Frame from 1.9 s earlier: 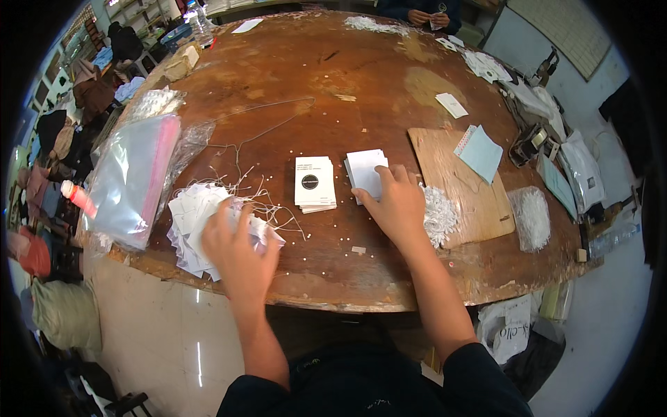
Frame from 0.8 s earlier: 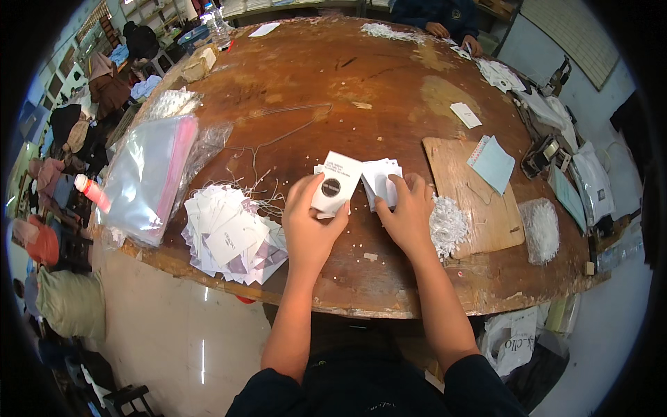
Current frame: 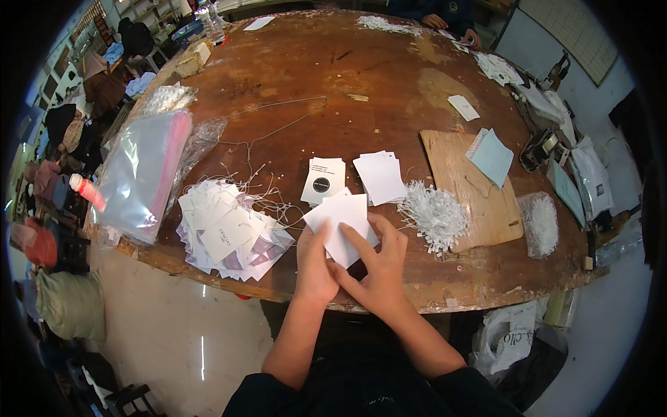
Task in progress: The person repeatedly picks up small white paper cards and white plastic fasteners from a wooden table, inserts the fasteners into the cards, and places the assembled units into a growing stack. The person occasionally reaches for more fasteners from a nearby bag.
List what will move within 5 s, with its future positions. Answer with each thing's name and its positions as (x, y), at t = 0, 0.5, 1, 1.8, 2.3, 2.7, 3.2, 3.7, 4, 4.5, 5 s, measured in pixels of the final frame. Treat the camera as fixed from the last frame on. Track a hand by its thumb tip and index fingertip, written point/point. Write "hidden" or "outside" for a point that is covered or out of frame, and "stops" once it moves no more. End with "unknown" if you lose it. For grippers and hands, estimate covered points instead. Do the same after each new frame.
printed card with black circle: (340, 208) (350, 220) (358, 223) (366, 233) (366, 247) (383, 266) (367, 246) (354, 234) (354, 237) (351, 228) (246, 228)
plain white card: (339, 226) (348, 237) (344, 239) (349, 248) (356, 258) (364, 273) (350, 257) (348, 247) (350, 248) (337, 245) (248, 239)
white string fastener: hidden hidden hidden (467, 191) (370, 228) (371, 230) (393, 228) (367, 223) (369, 222) (371, 223) hidden
left hand: (320, 220)/(336, 208) (337, 227)/(345, 218) (336, 230)/(340, 220) (342, 237)/(348, 226) (346, 243)/(358, 230) (357, 256)/(368, 245) (345, 245)/(353, 232) (340, 239)/(342, 228) (344, 243)/(344, 233) (350, 253)/(361, 238) (261, 245)/(254, 223)
right hand: (339, 267)/(348, 227) (372, 207)/(361, 217) (399, 214)/(403, 202) (465, 193)/(461, 197) (372, 246)/(367, 236) (380, 239)/(377, 228) (409, 220)/(412, 231) (373, 226)/(372, 225) (372, 229)/(377, 225) (376, 224)/(369, 228) (388, 209)/(387, 214)

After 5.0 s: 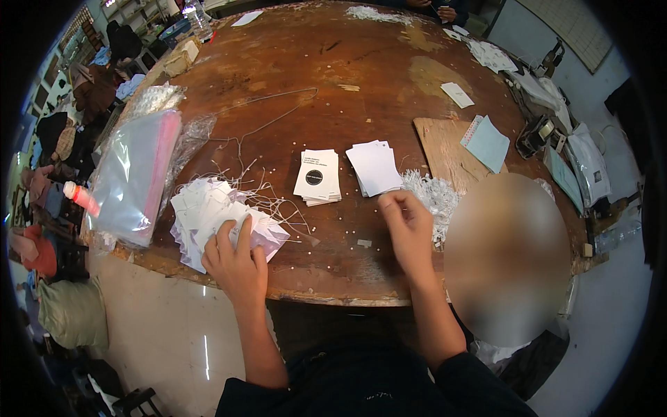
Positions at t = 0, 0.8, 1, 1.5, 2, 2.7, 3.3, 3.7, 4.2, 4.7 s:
left hand: (255, 242)/(247, 219) (488, 334)/(502, 327) (484, 335)/(496, 329) (475, 336)/(484, 331) (474, 334)/(483, 328) (472, 333)/(481, 326) (472, 336)/(481, 328) (474, 335)/(483, 328) stops
right hand: (383, 199)/(383, 205) (488, 335)/(494, 331) (484, 322)/(495, 317) (479, 315)/(501, 305) (488, 310)/(504, 301) (490, 313)/(504, 306) (486, 314)/(502, 307) (492, 313)/(506, 307) (496, 321)/(508, 323) (499, 325)/(501, 330)

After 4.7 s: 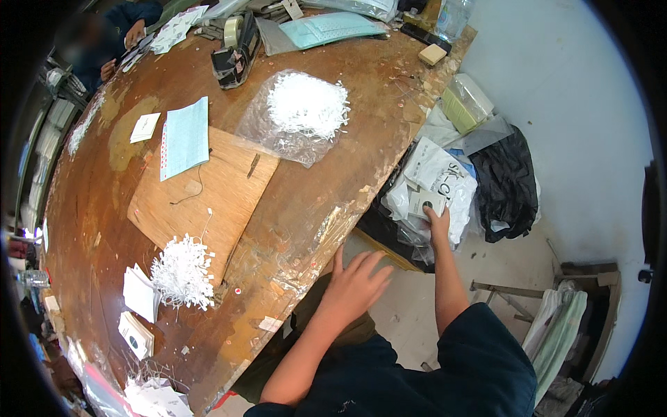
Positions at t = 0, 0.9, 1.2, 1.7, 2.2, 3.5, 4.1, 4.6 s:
thick stack of printed cards: (426, 204) (92, 197) (99, 178) stops
printed card with black circle: (135, 335) (135, 335) (135, 335) (135, 335) (135, 335) (144, 343) (151, 347) (148, 341)
plain white card: (141, 293) (141, 293) (141, 293) (141, 293) (141, 293) (141, 293) (137, 288) (155, 348)
left hand: (384, 282)/(387, 268) (237, 340)/(230, 332) (238, 336)/(226, 325) (235, 334)/(225, 324) (165, 346)/(155, 342) (145, 349)/(144, 344) (153, 354)/(151, 348) (151, 358)/(148, 338)
right hand: (425, 206)/(436, 202) (118, 152)/(134, 147) (117, 148)/(144, 137) (115, 134)/(146, 108) (146, 313)/(135, 293) (162, 298)/(151, 277) (150, 300)/(135, 280) (175, 365)/(151, 353)

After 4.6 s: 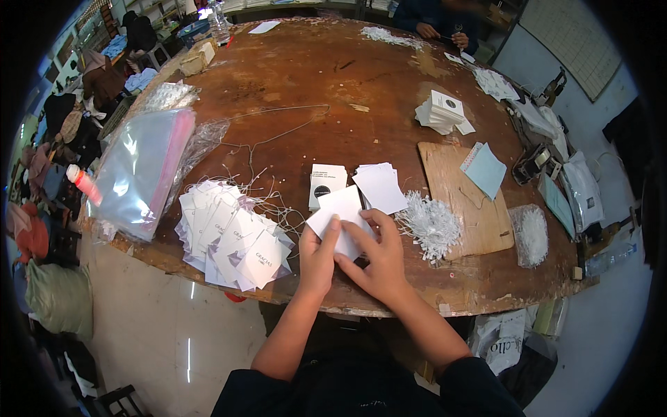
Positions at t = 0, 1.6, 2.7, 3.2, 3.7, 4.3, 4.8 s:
printed card with black circle: (340, 208) (358, 238) (361, 241) (362, 240) (380, 256) (360, 239) (353, 237)
plain white card: (340, 221) (347, 253) (352, 256) (353, 256) (366, 270) (348, 256) (347, 253)
white string fastener: hidden hidden (451, 212) (453, 200) (374, 225) (409, 232) (374, 223)
left hand: (321, 218)/(332, 205) (346, 246)/(342, 237) (352, 248)/(347, 239) (352, 249)/(348, 240) (363, 260)/(367, 243) (347, 249)/(345, 237) (345, 248)/(343, 238)
right hand: (342, 251)/(350, 222) (435, 218)/(439, 212) (458, 205)/(452, 202) (456, 192)/(450, 194) (381, 229)/(375, 222) (427, 227)/(433, 246) (375, 231)/(373, 232)

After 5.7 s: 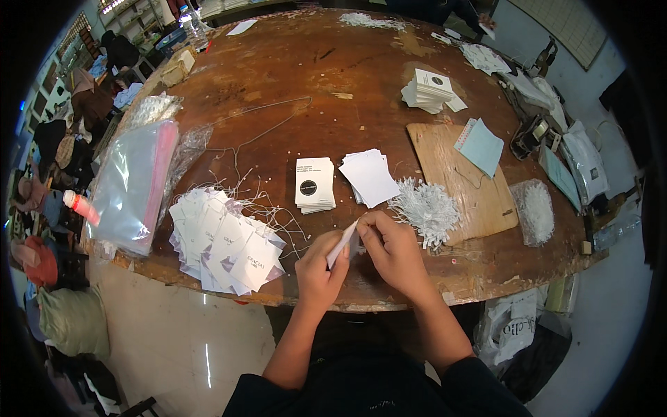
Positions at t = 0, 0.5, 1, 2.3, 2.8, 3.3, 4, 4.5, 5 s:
printed card with black circle: (341, 241) (278, 248) (261, 257) (241, 266) stops
plain white card: (343, 245) (278, 265) (250, 259) hidden hidden hidden hidden hidden hidden
white string fastener: (360, 219) (327, 217) (300, 250) hidden hidden hidden hidden hidden hidden
printed card with black circle: (314, 181) (314, 181) (315, 182) (322, 245) (305, 228) (328, 220) (352, 225) (353, 227) (355, 232)
plain white card: (370, 178) (370, 178) (370, 178) (369, 173) (364, 171) (331, 233) (346, 246) (346, 248) (347, 252)
left hand: (347, 248)/(342, 232) (274, 269)/(281, 256) (254, 247)/(228, 227) (313, 240)/(322, 228) (294, 223)/(301, 209) (310, 226)/(331, 216) (329, 232)/(346, 225) (338, 239)/(340, 227) (338, 238)/(344, 232)
right hand: (360, 228)/(362, 228) (357, 186)/(363, 196) (315, 207)/(318, 171) (374, 195)/(386, 180) (368, 201)/(382, 181) (335, 269)/(345, 236) (361, 219)/(357, 219) (363, 222)/(361, 223) (429, 200)/(433, 195)

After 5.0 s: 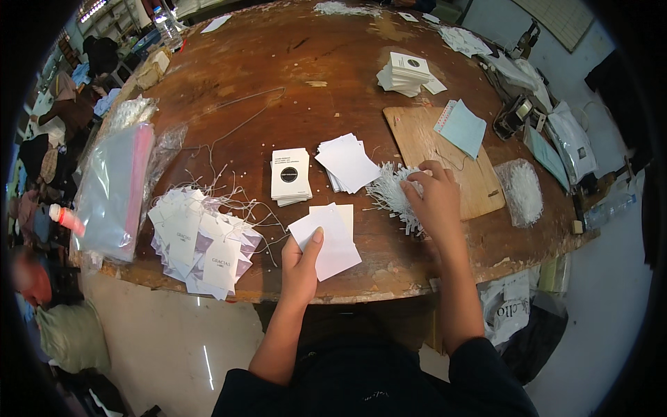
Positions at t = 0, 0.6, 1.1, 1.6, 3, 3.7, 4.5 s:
printed card with black circle: (333, 222) (334, 222) (334, 222) (335, 223) (322, 223) (321, 233) (280, 233)
plain white card: (326, 243) (326, 243) (326, 242) (326, 244) (318, 240) (321, 239) (276, 249)
white string fastener: hidden (447, 180) (434, 172) (402, 217) (335, 209) (339, 209) (328, 208)
left hand: (316, 229)/(323, 223) (317, 231)/(323, 223) (317, 229)/(322, 221) (317, 230)/(322, 222) (312, 233)/(314, 224) (327, 241)/(314, 224) (290, 257)/(297, 250)
right hand: (410, 184)/(414, 179) (457, 168)/(453, 170) (429, 156)/(423, 163) (405, 212)/(408, 218) (343, 212)/(343, 208) (338, 217)/(342, 214) (345, 177)/(351, 190)

